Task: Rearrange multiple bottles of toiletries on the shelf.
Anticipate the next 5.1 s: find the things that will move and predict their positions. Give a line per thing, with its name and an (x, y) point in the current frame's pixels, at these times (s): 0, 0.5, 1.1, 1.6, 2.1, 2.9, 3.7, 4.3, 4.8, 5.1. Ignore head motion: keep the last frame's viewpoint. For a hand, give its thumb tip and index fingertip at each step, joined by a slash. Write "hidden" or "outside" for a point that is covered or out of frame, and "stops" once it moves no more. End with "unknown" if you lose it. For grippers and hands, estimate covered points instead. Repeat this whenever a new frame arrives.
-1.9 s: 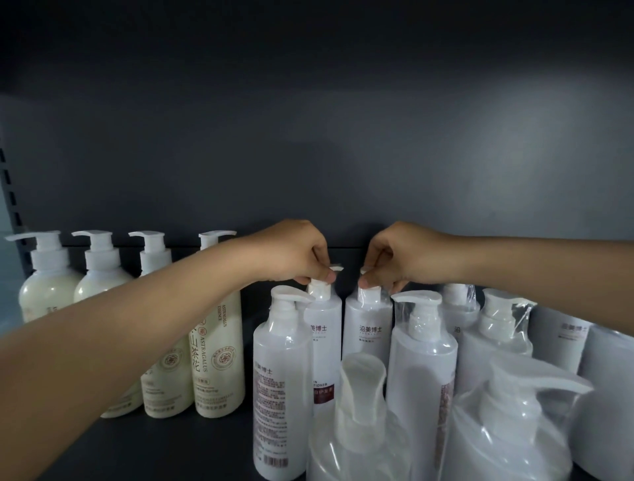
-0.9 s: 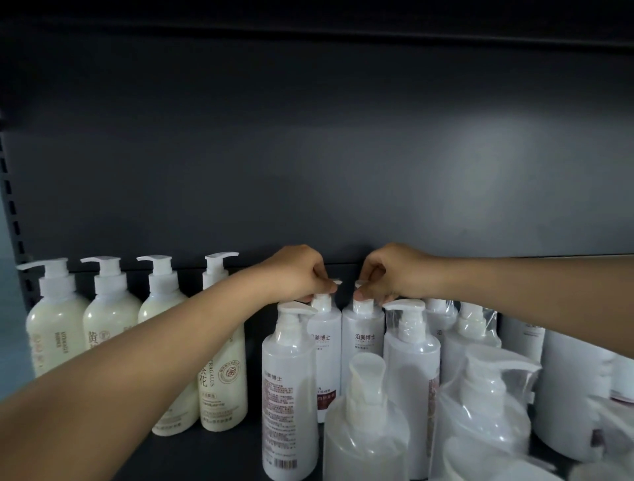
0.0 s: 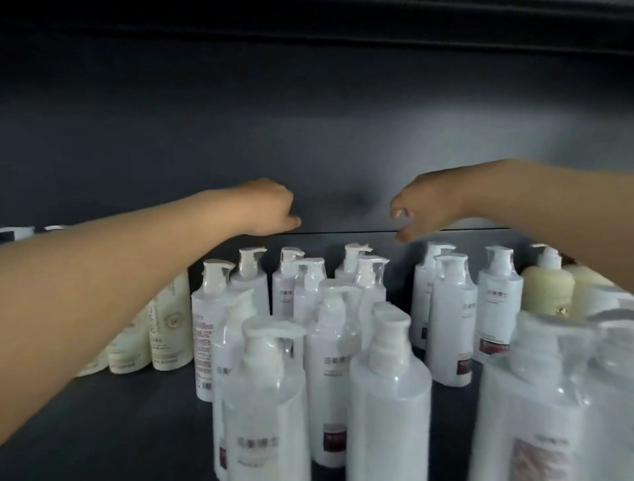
white pump bottle with red label: (349, 273) (349, 273) (349, 273) (341, 278) (329, 281) (333, 290) (334, 286) stops
white pump bottle with red label: (425, 296) (425, 296) (426, 281) (422, 296) (381, 281) (357, 273) (381, 281) (408, 294) stops
left hand: (299, 218)/(275, 217) (387, 215)/(360, 212) (372, 240)/(350, 241) (362, 257)/(356, 255) (338, 249)/(332, 246) (343, 257)/(339, 252) (345, 257)/(341, 253) (385, 186)/(361, 188) (547, 171)/(480, 170) (584, 200)/(510, 201)
right hand: (390, 240)/(393, 218) (458, 237)/(458, 222) (426, 253)/(424, 251) (415, 254)/(417, 250) (367, 249)/(367, 245) (354, 257)/(354, 251) (357, 262)/(362, 251) (422, 213)/(417, 198) outside/(613, 214) outside/(614, 244)

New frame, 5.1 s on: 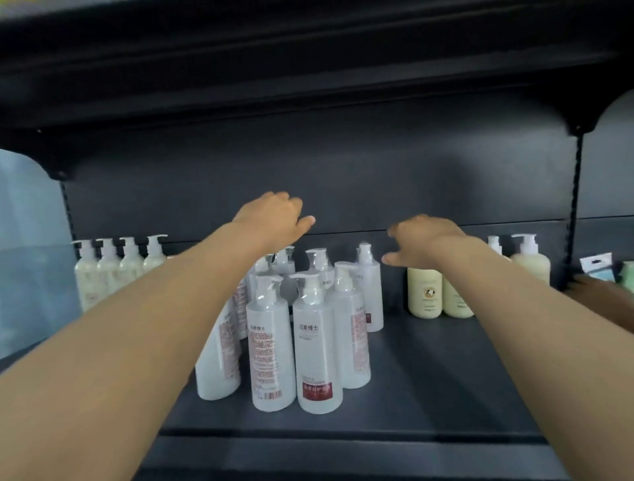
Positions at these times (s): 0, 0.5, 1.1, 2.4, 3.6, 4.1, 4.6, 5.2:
white pump bottle with red label: (320, 268) (320, 268) (322, 286) (308, 284) stops
white pump bottle with red label: (369, 290) (369, 290) (366, 276) (337, 286) (337, 288) (335, 285) (336, 274) (336, 274)
left hand: (312, 214)/(292, 215) (332, 236)/(320, 236) (327, 255)/(318, 256) (315, 252)/(309, 246) (316, 253)/(304, 247) (311, 244)/(305, 238) (245, 215)/(235, 218) (149, 243)/(146, 247)
right hand: (384, 253)/(393, 238) (356, 246)/(364, 234) (352, 253)/(350, 246) (334, 251)/(330, 246) (331, 251)/(331, 243) (333, 263)/(337, 255) (333, 239)/(341, 225) (221, 263)/(243, 246)

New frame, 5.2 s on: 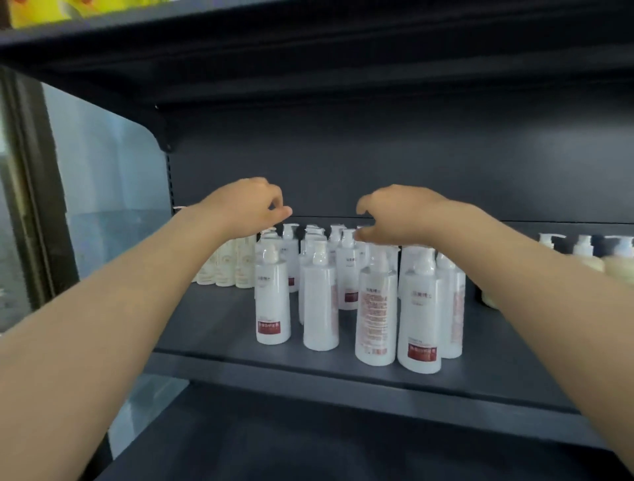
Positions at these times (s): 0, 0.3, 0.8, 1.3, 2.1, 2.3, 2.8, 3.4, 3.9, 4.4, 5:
white pump bottle with red label: hidden (263, 268) (263, 268) (262, 265) (271, 260) (273, 263) (271, 260) (266, 258) (263, 257) (265, 256) (270, 256)
white pump bottle with red label: (320, 265) (320, 265) (320, 265) (317, 261) (306, 252) (306, 252) (306, 251) (301, 248) (299, 247) (304, 248) (297, 246)
left hand: (291, 207)/(280, 211) (262, 202)/(258, 202) (273, 219)/(275, 216) (276, 232)/(278, 233) (288, 216)/(273, 234) (295, 222)/(277, 235) (289, 226)/(288, 230) (276, 232)/(287, 229) (281, 232)/(283, 231) (282, 233)/(286, 229) (289, 230)/(295, 228)
right hand: (354, 229)/(365, 217) (320, 222)/(332, 212) (308, 220)/(318, 214) (308, 240)/(312, 238) (296, 225)/(315, 234) (296, 226)/(313, 233) (301, 227)/(306, 233) (298, 227)/(302, 232) (295, 237)/(300, 239) (305, 244)/(317, 236) (299, 240)/(306, 235)

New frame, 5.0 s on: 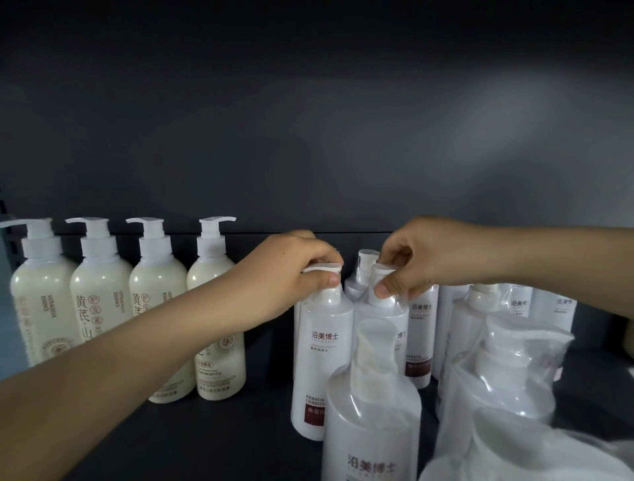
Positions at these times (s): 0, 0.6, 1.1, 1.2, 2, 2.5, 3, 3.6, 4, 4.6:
white pump bottle with red label: (321, 359) (324, 360) (324, 360) (324, 359) (318, 364) (321, 365) (315, 376) (340, 356) hidden hidden
white pump bottle with red label: (383, 319) (388, 321) (386, 319) (385, 319) (384, 320) (385, 321) (385, 325) (427, 337) hidden hidden
left hand: (340, 274)/(346, 264) (337, 272)/(344, 261) (341, 275)/(347, 265) (340, 273)/(347, 265) (330, 273)/(338, 260) (336, 273)/(341, 257) (338, 281)/(338, 273) (461, 200)/(397, 192) unknown
right hand: (369, 295)/(379, 281) (367, 295)/(386, 283) (369, 294)/(381, 281) (368, 292)/(379, 280) (364, 295)/(386, 280) (364, 295)/(386, 281) (386, 312)/(407, 292) outside/(597, 208) unknown

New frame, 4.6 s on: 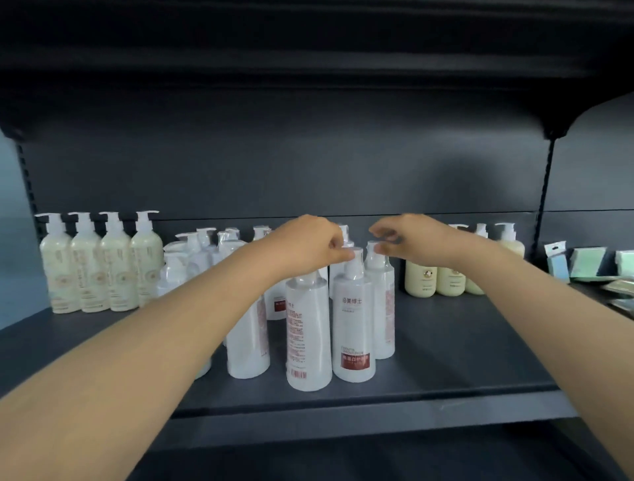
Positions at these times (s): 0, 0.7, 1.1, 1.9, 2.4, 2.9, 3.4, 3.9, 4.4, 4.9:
white pump bottle with red label: (353, 322) (349, 308) (327, 262) (317, 277) (316, 277) stops
white pump bottle with red label: (380, 305) (380, 299) (361, 265) (346, 269) (343, 273) stops
left hand: (355, 252)/(336, 253) (358, 244)/(348, 247) (335, 215)/(328, 216) (322, 236)/(319, 231) (322, 239)/(321, 236) (322, 240)/(321, 236) (321, 239)/(320, 236) (319, 240)/(317, 234) (319, 241)/(317, 234) (319, 246)/(321, 239)
right hand: (372, 248)/(372, 236) (368, 253)/(367, 243) (354, 232)/(354, 224) (343, 234)/(338, 226) (338, 235)/(338, 231) (343, 257)/(342, 242) (348, 266)/(337, 252) (342, 268)/(337, 253) (342, 275)/(342, 261) (341, 281)/(339, 266)

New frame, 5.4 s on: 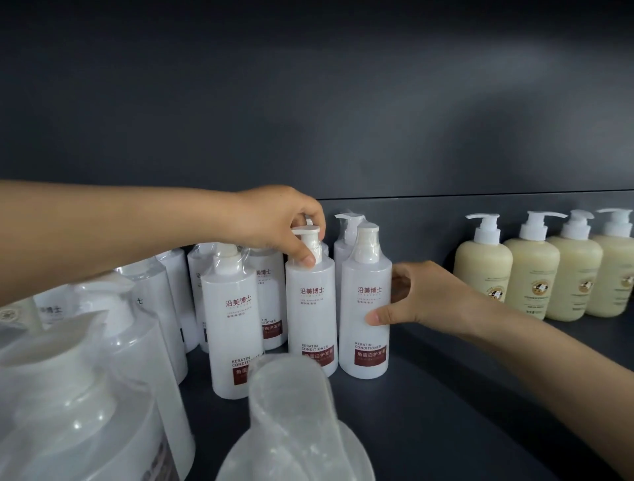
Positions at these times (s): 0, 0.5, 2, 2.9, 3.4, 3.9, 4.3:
white pump bottle with red label: hidden hidden hidden (1, 302) (1, 302) (42, 304) (52, 305)
white pump bottle with red label: (233, 325) (233, 325) (233, 325) (233, 325) (211, 302) (189, 278) (171, 278)

